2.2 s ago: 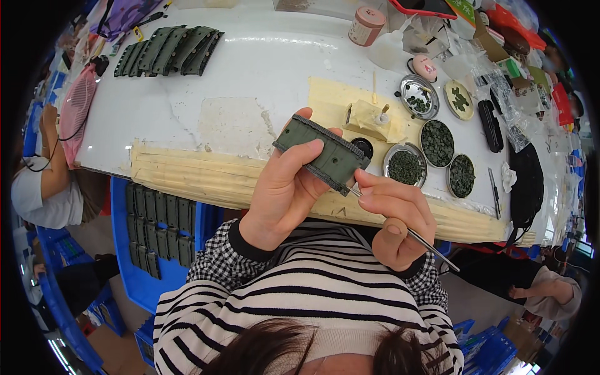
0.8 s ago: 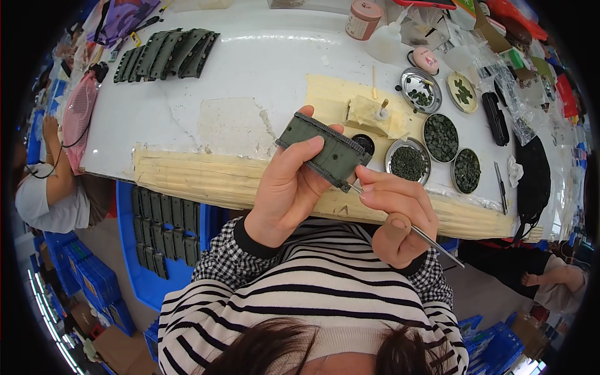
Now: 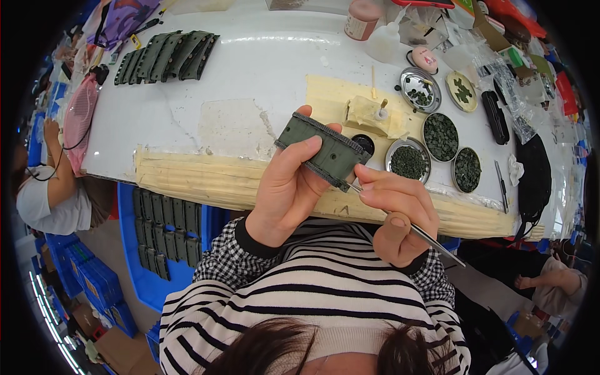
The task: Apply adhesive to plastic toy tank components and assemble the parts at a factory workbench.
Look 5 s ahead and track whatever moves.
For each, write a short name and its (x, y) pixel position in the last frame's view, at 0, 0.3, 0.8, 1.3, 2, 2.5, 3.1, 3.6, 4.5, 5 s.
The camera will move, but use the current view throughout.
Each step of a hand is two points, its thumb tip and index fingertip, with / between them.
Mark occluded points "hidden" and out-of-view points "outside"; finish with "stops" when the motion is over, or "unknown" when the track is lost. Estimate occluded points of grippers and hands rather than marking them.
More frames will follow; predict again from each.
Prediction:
green plastic toy tank hull: (322, 151) (314, 145) (307, 113) (313, 119) (340, 146) (338, 147) (338, 148) (337, 148) (329, 115) (333, 120)
metal tweezers: (410, 225) (434, 217) (434, 220) (429, 227) (440, 226) (438, 226) (430, 225) (427, 228) (442, 218) (439, 220)
left hand: (310, 140)/(308, 110) (280, 129)/(310, 103) (259, 104)/(320, 109) (264, 107)/(328, 117) (284, 122)/(323, 95) (284, 125)/(320, 93) (287, 123)/(322, 99) (286, 124)/(324, 102) (280, 101)/(341, 112) (284, 104)/(347, 117)
right hand: (384, 217)/(366, 190) (455, 235)/(403, 190) (445, 228)/(402, 191) (433, 235)/(396, 197) (421, 225)/(407, 179) (413, 216)/(401, 181) (388, 209)/(392, 182) (376, 223)/(389, 185) (432, 232)/(411, 165) (401, 216)/(403, 166)

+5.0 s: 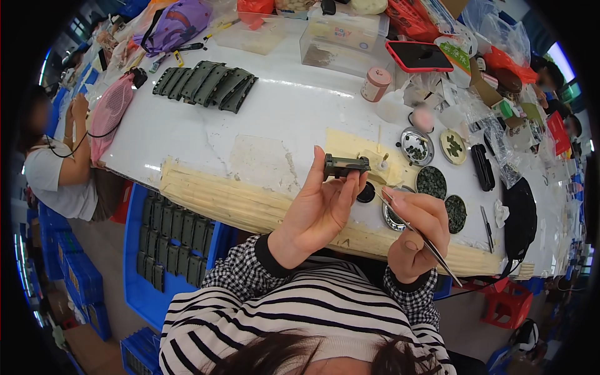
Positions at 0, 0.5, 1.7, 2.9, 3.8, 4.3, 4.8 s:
green plastic toy tank hull: (346, 166) (349, 179) (345, 184) (359, 217) (361, 227) stops
metal tweezers: (422, 238) (403, 249) (441, 238) (434, 202) (390, 255) (384, 255) (388, 262)
left hand: (311, 148)/(357, 165) (315, 157)/(351, 168) (297, 168)/(332, 156) (356, 238)/(366, 202) (353, 245)/(363, 213) (356, 247)/(362, 216) (361, 245)/(364, 212)
right hand: (393, 235)/(396, 199) (369, 225)/(378, 205) (397, 241)/(412, 209) (432, 190)/(436, 189) (389, 220)/(391, 199) (393, 227)/(392, 200) (389, 228)/(386, 200)

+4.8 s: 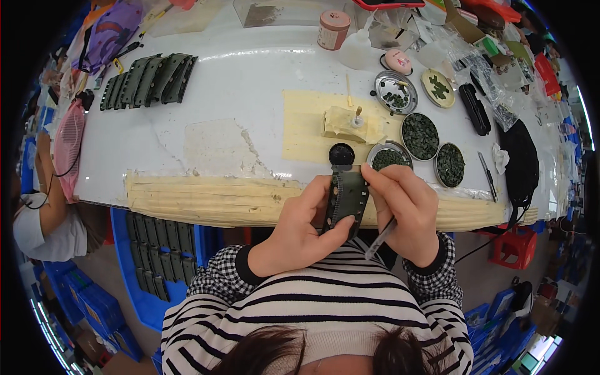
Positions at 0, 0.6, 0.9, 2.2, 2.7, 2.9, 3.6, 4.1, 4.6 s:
green plastic toy tank hull: (347, 200) (348, 206) (347, 203) (336, 189) (328, 185) (334, 189) (333, 175) (333, 192) (335, 193)
metal tweezers: (382, 237) (405, 228) (392, 235) (454, 176) (468, 190) (447, 210) (383, 240) (379, 229) (366, 236)
left hand: (348, 220)/(345, 181) (344, 229)/(351, 186) (344, 228)/(349, 186) (340, 209)/(345, 174) (330, 200)/(298, 133) (336, 206)/(345, 164) (334, 184)/(339, 194) (337, 199)/(322, 138) (336, 203)/(338, 150)
right hand: (377, 194)/(367, 165) (377, 182)/(380, 168) (381, 192)/(376, 169) (455, 167)/(454, 158) (460, 171)/(465, 162) (432, 173)/(437, 162) (354, 199)/(355, 181) (363, 179)/(364, 163) (363, 193)/(358, 164)

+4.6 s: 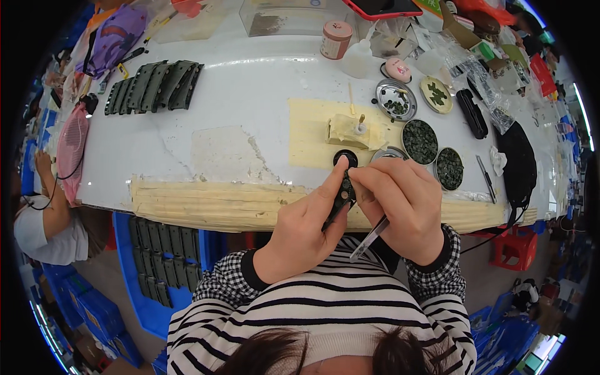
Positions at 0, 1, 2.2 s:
green plastic toy tank hull: (341, 197) (340, 195) (327, 209)
metal tweezers: (371, 237) (387, 241) (424, 182)
thin glue applicator stick: (361, 120) (361, 120) (371, 159)
left hand: (341, 207)/(344, 155) (337, 207)/(337, 160) (314, 169)/(352, 174)
right hand: (368, 196)/(363, 169) (353, 196)/(361, 173) (388, 154)/(379, 148)

